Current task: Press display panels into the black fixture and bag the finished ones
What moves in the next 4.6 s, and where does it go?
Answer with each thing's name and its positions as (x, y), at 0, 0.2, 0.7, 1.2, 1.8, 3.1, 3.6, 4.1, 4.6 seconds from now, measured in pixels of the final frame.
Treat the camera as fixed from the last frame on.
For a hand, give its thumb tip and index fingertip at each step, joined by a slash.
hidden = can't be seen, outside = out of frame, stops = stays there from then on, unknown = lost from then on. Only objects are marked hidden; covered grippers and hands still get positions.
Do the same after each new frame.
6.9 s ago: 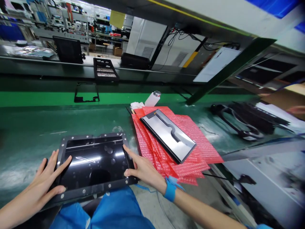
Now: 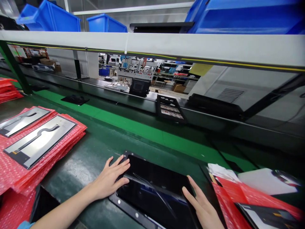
display panel with flex cable: (155, 193) (155, 193) (156, 193) (155, 195) (156, 198) (145, 216) (143, 213) (143, 219) (142, 218)
right hand: (184, 185)/(188, 175) (183, 185)/(188, 176) (183, 185)/(188, 177) (182, 186)/(189, 177) (182, 187)/(192, 179) (198, 215)/(188, 197) outside/(188, 207) outside/(185, 221) outside

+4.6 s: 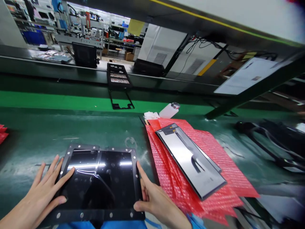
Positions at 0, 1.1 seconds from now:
left hand: (64, 189)/(73, 170) (56, 198)/(67, 173)

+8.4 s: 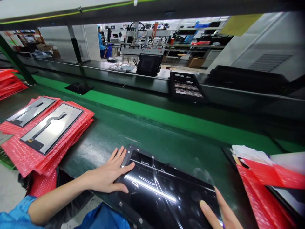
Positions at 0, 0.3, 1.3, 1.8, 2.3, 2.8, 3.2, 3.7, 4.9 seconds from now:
display panel with flex cable: (169, 196) (169, 199) (151, 190) (157, 199) (155, 195) (156, 194) (162, 202) (165, 205) (172, 201)

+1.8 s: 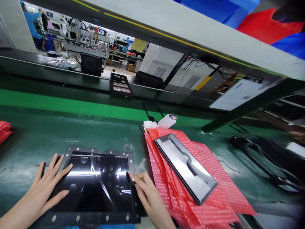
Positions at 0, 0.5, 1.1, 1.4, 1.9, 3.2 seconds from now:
display panel with flex cable: (95, 183) (95, 180) (95, 179) (101, 183) (101, 184) (102, 178)
left hand: (66, 185)/(72, 165) (68, 184)/(74, 164) (68, 183)/(73, 164) (65, 185)/(72, 163) (60, 204)/(72, 163) (67, 189)/(67, 167)
right hand: (138, 183)/(129, 170) (133, 201)/(131, 163) (131, 179)/(130, 164) (128, 180)/(131, 162) unknown

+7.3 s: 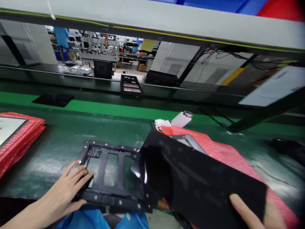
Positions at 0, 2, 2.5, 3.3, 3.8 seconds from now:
display panel with flex cable: hidden (114, 163) (114, 165) (114, 172) (112, 172)
left hand: (83, 193)/(95, 174) (84, 167)/(89, 151) (83, 166)/(92, 153) (87, 176)/(93, 155) (85, 173)/(91, 156)

